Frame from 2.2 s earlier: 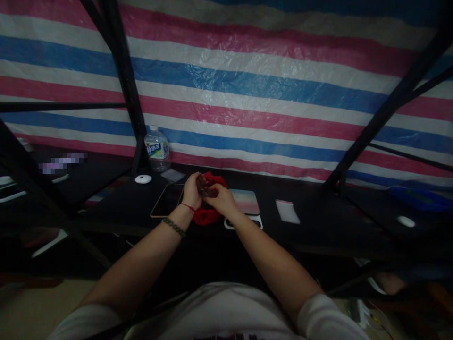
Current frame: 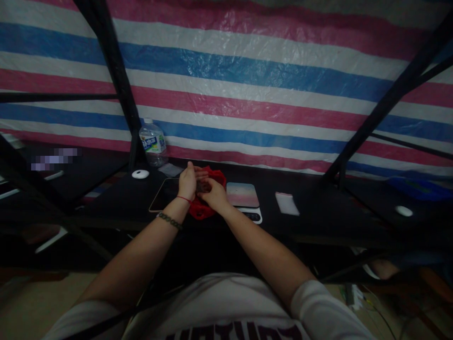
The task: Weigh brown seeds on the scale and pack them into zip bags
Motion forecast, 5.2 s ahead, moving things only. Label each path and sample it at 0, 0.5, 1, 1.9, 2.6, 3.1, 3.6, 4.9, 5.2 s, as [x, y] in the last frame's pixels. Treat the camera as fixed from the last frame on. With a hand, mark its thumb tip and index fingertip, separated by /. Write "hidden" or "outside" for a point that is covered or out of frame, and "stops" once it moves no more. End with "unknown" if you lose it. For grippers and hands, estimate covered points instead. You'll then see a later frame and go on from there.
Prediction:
small clear measuring cup: [205, 187] [205, 185] [208, 185] [256, 185] [260, 187] [249, 194] stops
left hand: [190, 162]/[200, 170] [189, 160]/[202, 164] [196, 162]/[208, 164] [210, 201]/[212, 192] [205, 196]/[206, 193] [205, 199]/[206, 196] [201, 193]/[203, 193] [202, 191]/[205, 191] [219, 185]/[222, 185]
right hand: [198, 195]/[198, 184] [197, 193]/[197, 182] [203, 191]/[203, 180] [252, 190]/[255, 179] [257, 192]/[259, 182] [249, 197]/[250, 184] [267, 194]/[265, 192] [262, 198]/[259, 196] [262, 198]/[259, 196]

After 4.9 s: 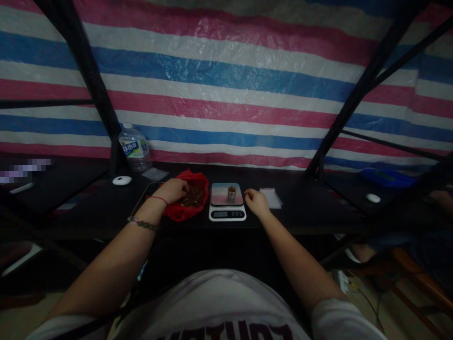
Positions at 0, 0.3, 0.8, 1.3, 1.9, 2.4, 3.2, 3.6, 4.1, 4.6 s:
small clear zip bag: [270, 198] [270, 198] [270, 198] [270, 198] [270, 198] [265, 193] [227, 192] [222, 192] stops
left hand: [186, 193]/[189, 193] [202, 186]/[206, 186] [233, 190]/[237, 192] [231, 184]/[236, 183] [186, 191]/[189, 190] [189, 191]/[190, 191] [222, 196]/[223, 194] [222, 197]/[219, 200] [226, 207]/[224, 211] [220, 202]/[217, 210]
right hand: [247, 196]/[244, 194] [247, 196]/[244, 194] [247, 195]/[243, 193] [247, 195]/[243, 193] [259, 196]/[262, 194] [265, 197]/[266, 199] [238, 183]/[232, 184] [232, 193]/[230, 187] [226, 202]/[223, 206] [229, 204]/[225, 200]

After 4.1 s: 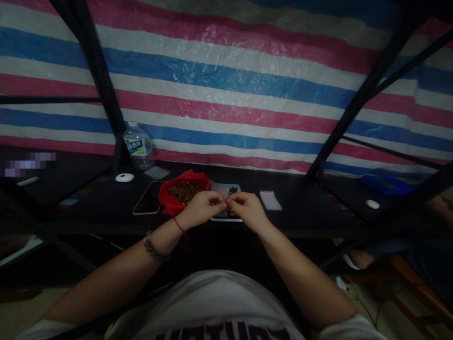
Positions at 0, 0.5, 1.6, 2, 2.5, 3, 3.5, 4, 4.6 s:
small clear zip bag: [223, 195] [223, 193] [242, 177] [257, 180] [254, 186] stops
left hand: [227, 207]/[225, 211] [222, 202]/[218, 210] [189, 194]/[192, 194] [193, 198]/[195, 200] [191, 196]/[193, 197] [190, 195]/[195, 196] [187, 194]/[190, 195] [216, 182]/[218, 183] [234, 186]/[237, 189]
right hand: [227, 202]/[224, 206] [230, 204]/[226, 200] [250, 185]/[249, 176] [259, 185]/[262, 179] [255, 192]/[255, 185] stops

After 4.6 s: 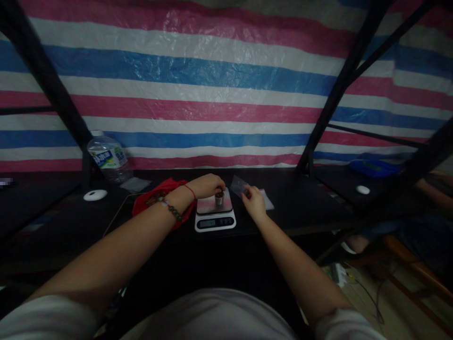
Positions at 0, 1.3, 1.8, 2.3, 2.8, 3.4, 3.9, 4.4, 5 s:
small clear measuring cup: [219, 198] hidden hidden [222, 198] [208, 195] [204, 192] [208, 191] [214, 186] [161, 209]
small clear zip bag: [240, 187] [219, 199] [195, 202] [186, 204] [190, 203] [191, 198] [180, 195] [167, 213] [152, 234]
left hand: [219, 190]/[224, 193] [224, 212]/[228, 177] [202, 213]/[204, 187] [194, 210]/[190, 197] [197, 209]/[194, 196] [200, 207]/[196, 193] [187, 195]/[185, 185] unknown
right hand: [243, 194]/[243, 188] [219, 199]/[218, 189] [202, 198]/[199, 196] [218, 203]/[221, 191] [204, 202]/[209, 187] [198, 202]/[191, 182] [209, 199]/[202, 185] [206, 192]/[205, 182] [165, 221]/[150, 209]

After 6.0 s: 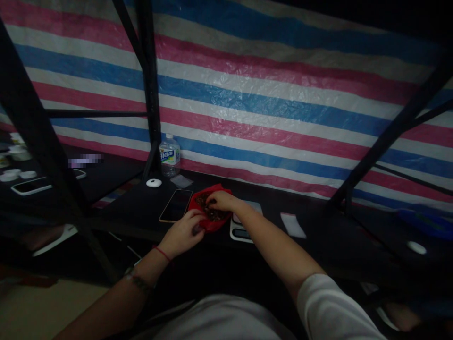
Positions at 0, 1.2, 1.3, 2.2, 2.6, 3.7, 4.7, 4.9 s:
small clear measuring cup: [210, 204] [208, 203] [211, 201] [234, 205] [220, 205] [219, 198] [219, 202] [224, 199]
small clear zip bag: [197, 229] [186, 199] [189, 189] [208, 205] [207, 202] [205, 195] [205, 195] [204, 198]
left hand: [202, 229]/[208, 221] [192, 197]/[193, 193] [199, 188]/[200, 184] [209, 207]/[210, 210] unknown
right hand: [210, 209]/[205, 204] [210, 209]/[203, 205] [210, 206]/[204, 202] [234, 210]/[228, 200] [222, 210]/[217, 205] [213, 208]/[213, 198] [212, 209]/[213, 199] [219, 206]/[219, 197]

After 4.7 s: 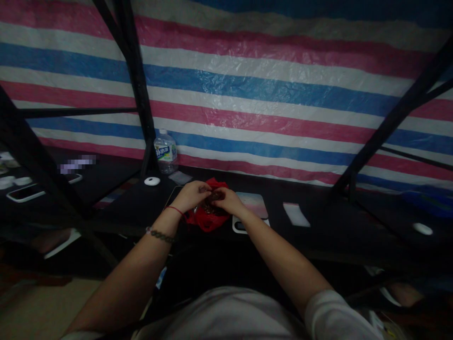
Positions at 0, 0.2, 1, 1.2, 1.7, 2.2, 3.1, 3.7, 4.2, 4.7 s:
small clear measuring cup: [218, 196] [223, 193] [252, 204] stops
small clear zip bag: [204, 190] [203, 194] [209, 197] [217, 195] [234, 200] [235, 202] [197, 177] stops
left hand: [210, 193]/[211, 192] [207, 198]/[211, 196] [212, 202]/[216, 198] [224, 197]/[223, 179] [239, 209]/[238, 179] [239, 210]/[234, 179] [207, 178]/[203, 173] [205, 179]/[202, 176] stops
right hand: [212, 204]/[212, 194] [219, 200]/[218, 191] [257, 198]/[257, 189] [251, 192]/[245, 189] [244, 203]/[234, 204] [241, 206]/[232, 205] [223, 202]/[215, 200] [213, 205]/[209, 206] [211, 211]/[207, 208] [213, 206]/[208, 206]

